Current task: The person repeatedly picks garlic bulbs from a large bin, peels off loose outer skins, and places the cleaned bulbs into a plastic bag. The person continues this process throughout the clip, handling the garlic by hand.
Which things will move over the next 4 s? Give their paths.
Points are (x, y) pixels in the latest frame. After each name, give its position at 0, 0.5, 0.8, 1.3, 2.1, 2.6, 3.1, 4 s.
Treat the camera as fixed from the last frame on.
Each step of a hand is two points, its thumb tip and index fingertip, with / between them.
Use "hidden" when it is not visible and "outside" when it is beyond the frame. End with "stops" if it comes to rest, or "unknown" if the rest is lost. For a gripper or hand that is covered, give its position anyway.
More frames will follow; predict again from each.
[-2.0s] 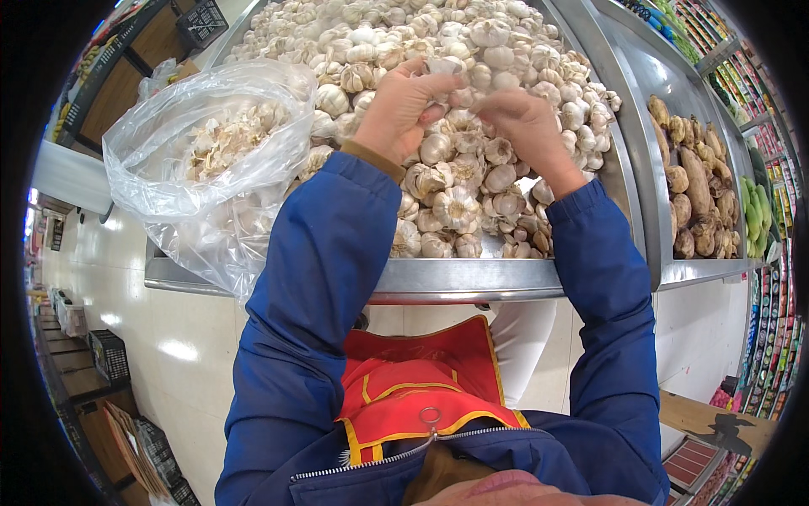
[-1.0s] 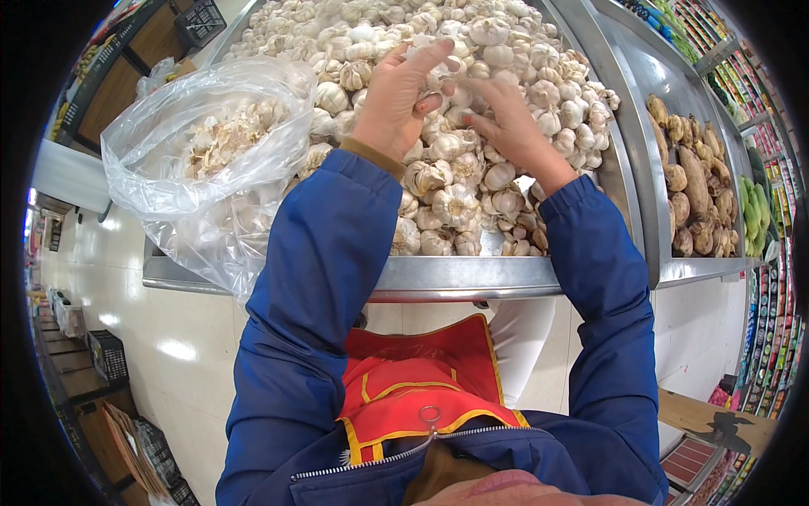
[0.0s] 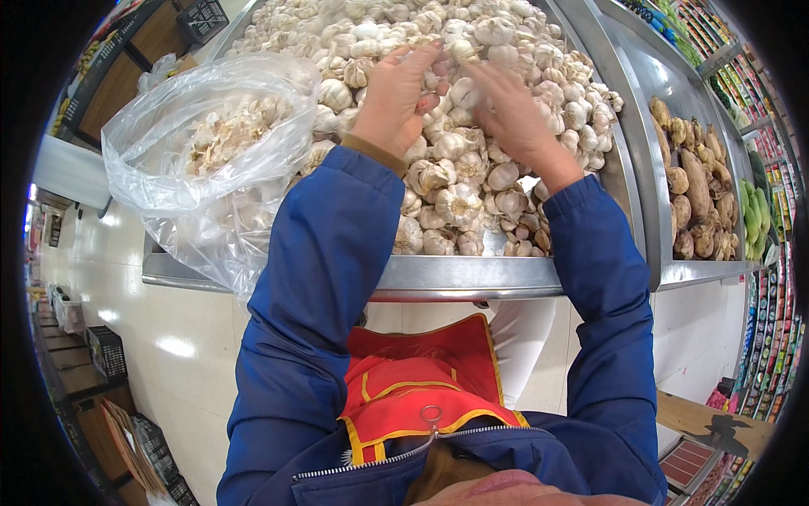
bunch of papery garlic skins: (432, 73) (444, 89) (451, 96) (428, 74) (427, 74) (429, 70) stops
white garlic bulb: (466, 92) (496, 88) (495, 93) (548, 84) (548, 95) hidden hidden hidden
small pinkish garlic bulb: (499, 149) (499, 149) (499, 149) (499, 149) (491, 153) (544, 107) (547, 96) (547, 96)
small cream garlic bulb: hidden hidden hidden hidden hidden (482, 164) (482, 164) (478, 146)
left hand: (434, 42)/(439, 49) (460, 65)/(466, 74) (483, 80)/(478, 88) (431, 51)/(434, 52) (438, 54)/(436, 57) (443, 55)/(441, 52) (449, 62)/(449, 56) (452, 62)/(453, 56)
right hand: (478, 104)/(471, 71) (497, 106)/(495, 70) (493, 114)/(487, 73) (533, 86)/(541, 56) (502, 164)/(487, 148) (546, 112)/(536, 88) (494, 140)/(487, 129) (487, 156)/(476, 132)

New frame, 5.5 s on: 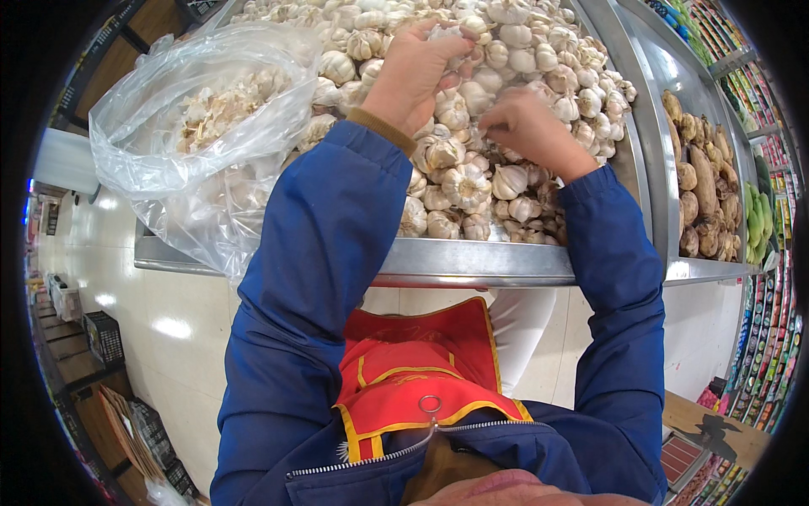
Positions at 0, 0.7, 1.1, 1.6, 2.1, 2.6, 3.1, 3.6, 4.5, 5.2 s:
bunch of papery garlic skins: (447, 46) (481, 67) (443, 46) (447, 45) (450, 46) (453, 50) (456, 53) (472, 65) (210, 84) hidden
left hand: (470, 44)/(465, 27) (516, 72)/(506, 76) (477, 42)/(466, 38) (480, 45)/(468, 37) (483, 46)/(467, 38) (486, 50)/(474, 42) (487, 58)/(475, 50) (501, 58)/(487, 57) (225, 82)/(211, 76) (443, 62)/(441, 57)
right hand: (490, 134)/(484, 124) (507, 90)/(502, 76) (499, 122)/(496, 117) (510, 121)/(511, 115) (498, 157)/(471, 144) (494, 146)/(481, 140) (498, 126)/(494, 116) (509, 90)/(502, 64) (500, 86)/(497, 80) (471, 145)/(453, 138)

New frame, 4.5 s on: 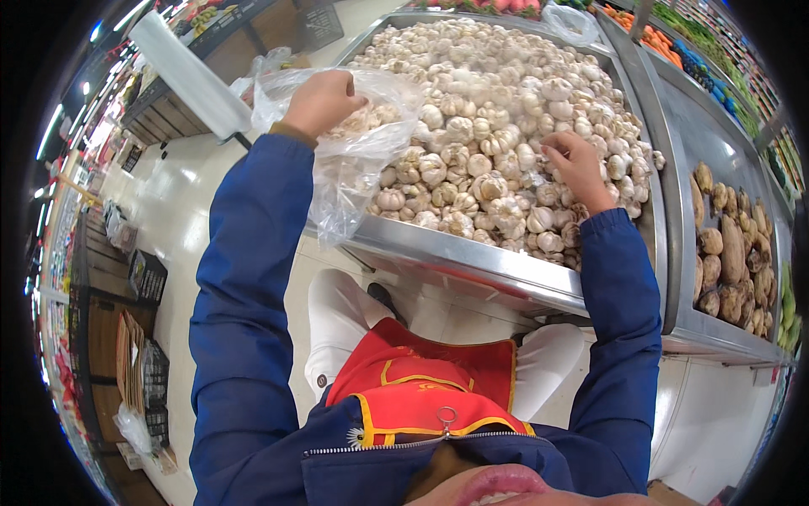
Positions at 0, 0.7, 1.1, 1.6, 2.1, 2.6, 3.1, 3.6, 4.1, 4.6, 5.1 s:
large off-white garlic bulb: hidden hidden hidden hidden hidden hidden (606, 110) (524, 54) stops
left hand: (355, 104)/(345, 96) (504, 126)/(503, 122) (516, 135)/(514, 133) (527, 145)/(525, 144) (521, 173)/(529, 156) (531, 179)/(536, 161) (536, 183)/(541, 165) (526, 187)/(538, 167) (529, 184)/(538, 168) (531, 182)/(539, 166) (530, 167)/(537, 155)
right hand: (546, 149)/(545, 145) (519, 192)/(506, 184) (559, 178)/(568, 122) (567, 127)/(545, 90) (571, 104)/(559, 82) (627, 165)/(647, 151) (589, 119)/(617, 117) (516, 71)/(524, 65) (656, 161)/(657, 160) (611, 131)/(614, 113) (584, 140)/(587, 132)

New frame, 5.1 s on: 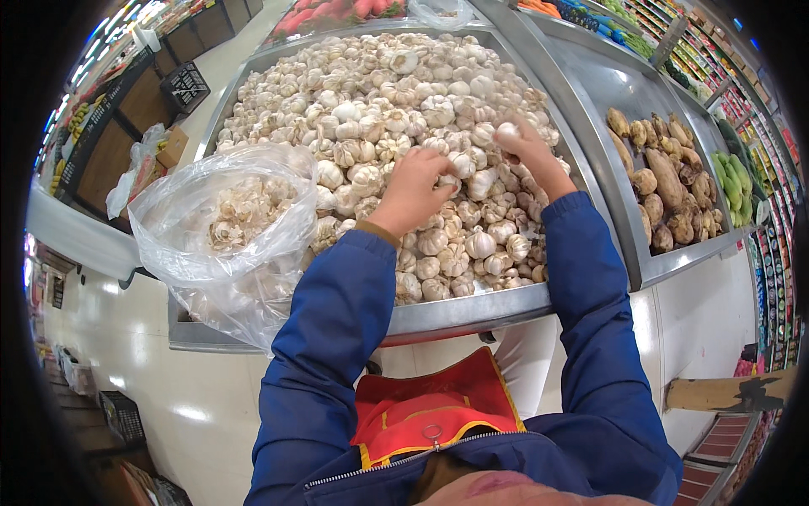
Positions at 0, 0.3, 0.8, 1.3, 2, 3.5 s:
large white garlic bulb: (508, 134) (489, 144) (456, 156) (458, 155) (459, 155) (449, 144)
left hand: (449, 188)/(452, 173) (462, 173)/(452, 131) (436, 155)/(438, 134) (449, 163)/(449, 147) (451, 163)/(448, 149) (429, 151)/(431, 140)
right hand: (495, 136)/(495, 125) (496, 114)/(472, 133) (469, 131)/(444, 146) (469, 133)/(449, 159) (475, 129)/(457, 161) (446, 152)/(443, 128)

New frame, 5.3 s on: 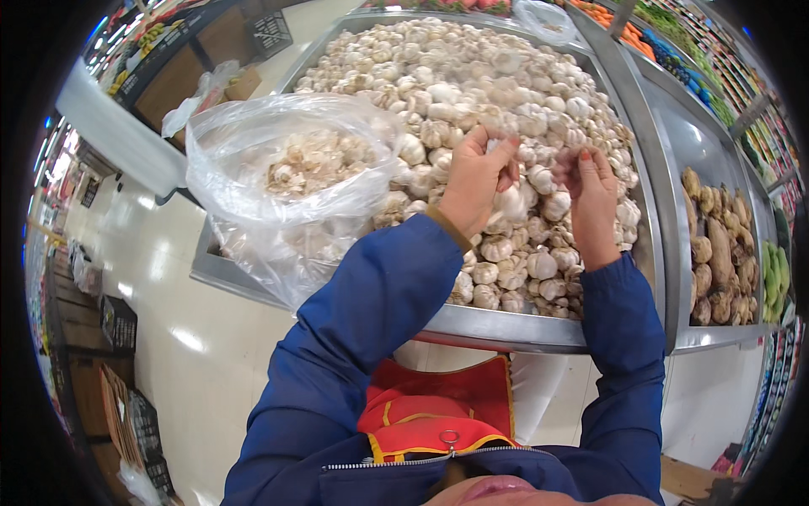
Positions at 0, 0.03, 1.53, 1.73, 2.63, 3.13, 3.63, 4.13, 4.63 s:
large white garlic bulb: (509, 200) (511, 215) hidden (522, 235) (546, 164) (543, 163) (544, 158) (538, 164) (550, 160)
small wad of garlic skins: (498, 149) (506, 155) (493, 166) (495, 169) hidden hidden hidden hidden (500, 177)
left hand: (513, 135)/(513, 142) (517, 141)/(521, 151) (496, 143)/(504, 141) (501, 145)/(508, 142) (532, 158)/(534, 177) (528, 152)/(532, 168) (531, 167)/(529, 158) (523, 175)/(525, 173) (509, 146)/(516, 159)
right hand: (587, 152)/(574, 150) (582, 153)/(569, 150) (522, 260)/(508, 217) (528, 253)/(514, 220) (538, 187)/(536, 135) (547, 176)/(537, 142) (551, 162)/(540, 138) (545, 169)/(535, 147) (570, 151)/(545, 152)

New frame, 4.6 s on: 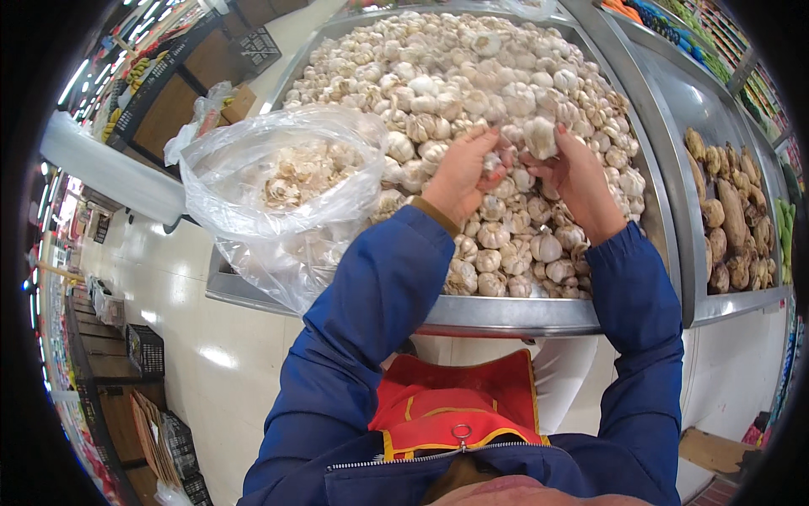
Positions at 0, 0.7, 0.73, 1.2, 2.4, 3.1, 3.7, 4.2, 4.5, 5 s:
large white garlic bulb: (540, 138) (523, 141) (523, 141) (520, 142) (576, 144) hidden hidden hidden hidden hidden
small wad of garlic skins: (492, 162) (496, 172) (496, 173) (499, 180) (482, 155) (496, 157) (509, 159) (498, 168) (496, 169) (475, 153)
left hand: (496, 130)/(506, 141) (523, 144)/(517, 152) (523, 145)/(517, 152) (513, 153)/(514, 151) (490, 129)/(495, 125) (506, 190)/(505, 191) (513, 139)/(518, 140) (509, 138)/(514, 138) (512, 144)/(516, 142) (481, 120)/(482, 120)
right hand: (560, 126)/(535, 130) (535, 140)/(522, 128) (535, 141)/(523, 128) (529, 148)/(520, 126) (565, 140)/(557, 127) (582, 151)/(576, 134) (565, 129)/(565, 122) (586, 190)/(587, 176) (581, 181)/(581, 174) (533, 179)/(525, 134)

